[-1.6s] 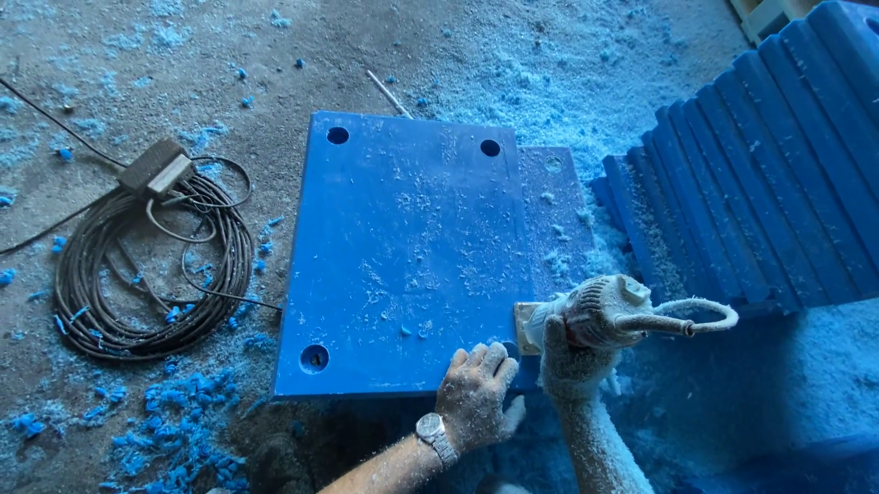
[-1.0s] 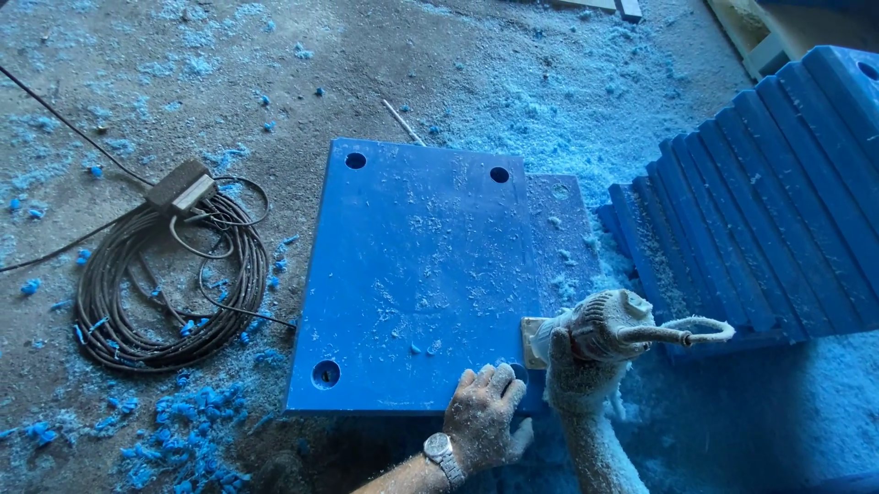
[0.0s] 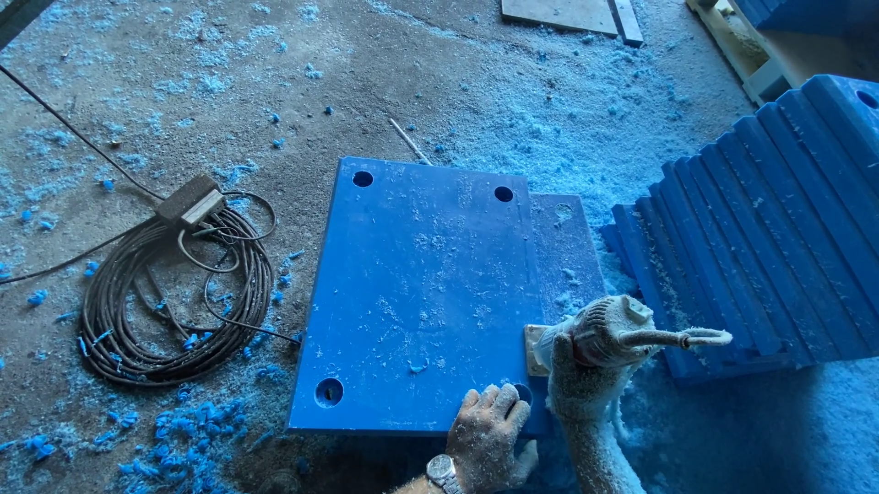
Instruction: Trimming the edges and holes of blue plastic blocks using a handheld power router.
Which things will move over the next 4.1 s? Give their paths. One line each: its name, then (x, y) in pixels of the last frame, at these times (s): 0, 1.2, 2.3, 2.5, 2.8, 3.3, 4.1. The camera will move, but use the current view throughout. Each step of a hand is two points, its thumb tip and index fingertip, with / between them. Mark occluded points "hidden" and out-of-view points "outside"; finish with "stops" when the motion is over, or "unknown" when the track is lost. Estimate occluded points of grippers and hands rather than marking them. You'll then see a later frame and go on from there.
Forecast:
handheld power router: (593, 336) (594, 320) (595, 303) (595, 298) (596, 294) (596, 288) (596, 279)
right hand: (565, 339)/(620, 324) (563, 321)/(595, 310) (562, 303)/(613, 285) (561, 299)/(614, 282) (563, 296)/(620, 280) (564, 291)/(620, 277) (564, 282)/(610, 265)

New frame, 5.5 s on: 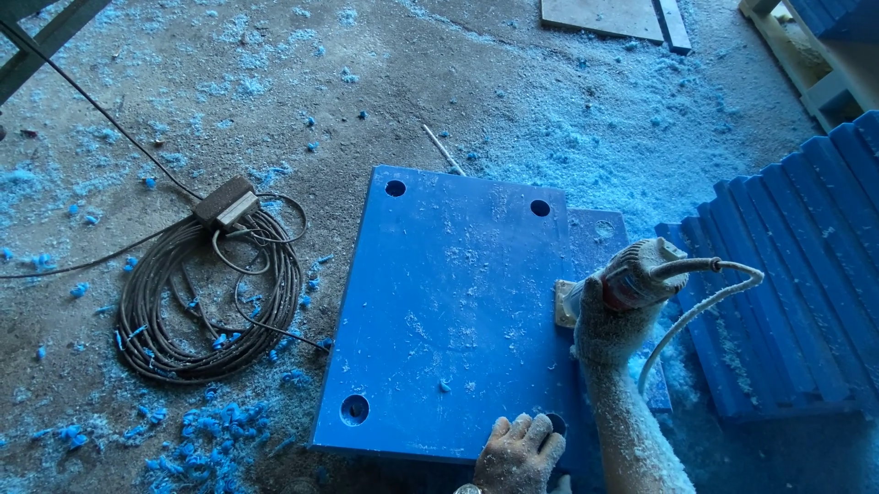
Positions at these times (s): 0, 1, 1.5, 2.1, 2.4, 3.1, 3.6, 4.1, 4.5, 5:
handheld power router: (626, 280) (631, 267) (635, 261) (658, 377) (660, 403) (631, 370) (627, 395) (647, 401) (647, 394) (654, 390)
blue plastic block with four holes: (452, 309) (456, 309) (459, 312) (457, 274) (457, 280) (444, 316) (443, 344) stops
left hand: (557, 458)/(556, 441) (562, 464)/(559, 444) (568, 474)/(563, 449) (559, 454)/(550, 419) (559, 462)/(550, 416) outside (513, 484)/(490, 467) (556, 261)/(553, 231) (557, 257)/(550, 233) (560, 254)/(556, 231)
right hand: (591, 282)/(633, 271) (597, 269)/(640, 260) (597, 260)/(640, 249) (616, 377)/(659, 362) (617, 401)/(660, 381) (588, 376)/(630, 358) (586, 403)/(643, 383) (598, 399)/(651, 382) (600, 391)/(653, 373) (607, 387)/(657, 372)

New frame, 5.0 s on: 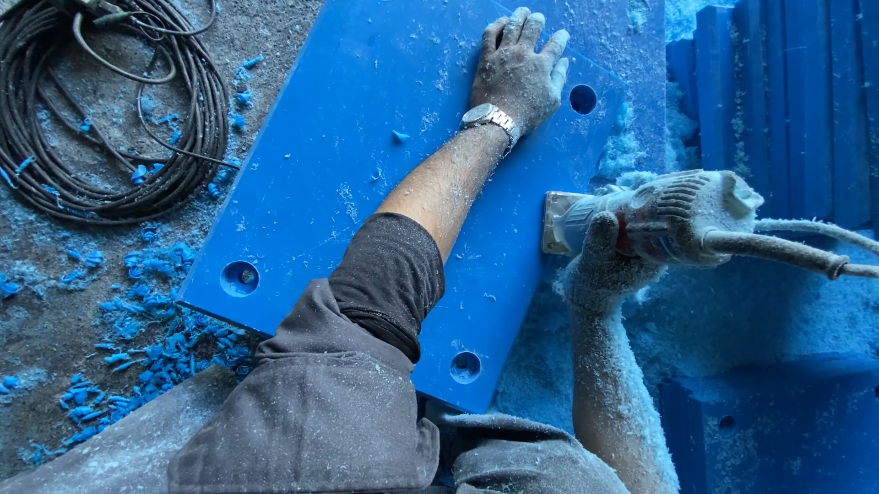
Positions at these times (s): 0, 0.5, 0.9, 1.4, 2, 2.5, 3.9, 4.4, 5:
handheld power router: (657, 220) (662, 213) (665, 209) (668, 200) (673, 189) (676, 178) (694, 157) (704, 148) (714, 137)
left hand: (562, 62)/(560, 30) (563, 60)/(563, 28) (564, 63)/(564, 29) (563, 63)/(563, 30) (563, 58)/(564, 25) (562, 58)/(563, 25) (569, 57)/(570, 22) (574, 58)/(575, 20) (578, 56)/(579, 20)
right hand: (604, 219)/(663, 201) (611, 212)/(669, 199) (617, 207)/(668, 192) (622, 197)/(674, 188) (626, 189)/(680, 181) (626, 179)/(685, 166) (641, 156)/(700, 148) (653, 149)/(713, 143) (659, 139)/(719, 134)

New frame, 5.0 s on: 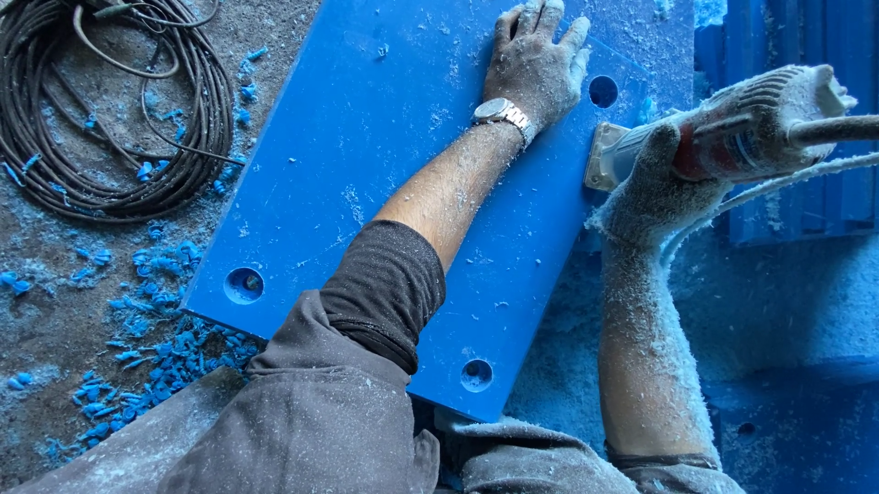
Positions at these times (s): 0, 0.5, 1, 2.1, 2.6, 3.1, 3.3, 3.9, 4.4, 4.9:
handheld power router: (722, 133) (730, 123) (735, 117) (744, 98) (749, 88) (758, 77) (760, 72) (768, 63) (769, 57) (778, 51)
blue plastic block with four holes: (430, 184) (431, 186) (432, 187) (433, 188) (435, 189) (438, 191) (439, 190) (443, 191) stops
left hand: (582, 53)/(581, 17) (583, 54)/(583, 16) (584, 55)/(585, 17) (604, 80)/(588, 13) (608, 88)/(588, 13) (609, 92)/(591, 14) (610, 91)/(591, 12) (613, 92)/(595, 12) (616, 94)/(595, 14) (618, 97)/(600, 16)
right hand: (666, 136)/(727, 130) (672, 124)/(738, 125) (680, 116)/(754, 118) (702, 91)/(771, 98) (709, 82)/(774, 87) (716, 69)/(799, 82) (718, 64)/(802, 74) (726, 55)/(810, 64) (727, 48)/(806, 48) (742, 38)/(814, 47)

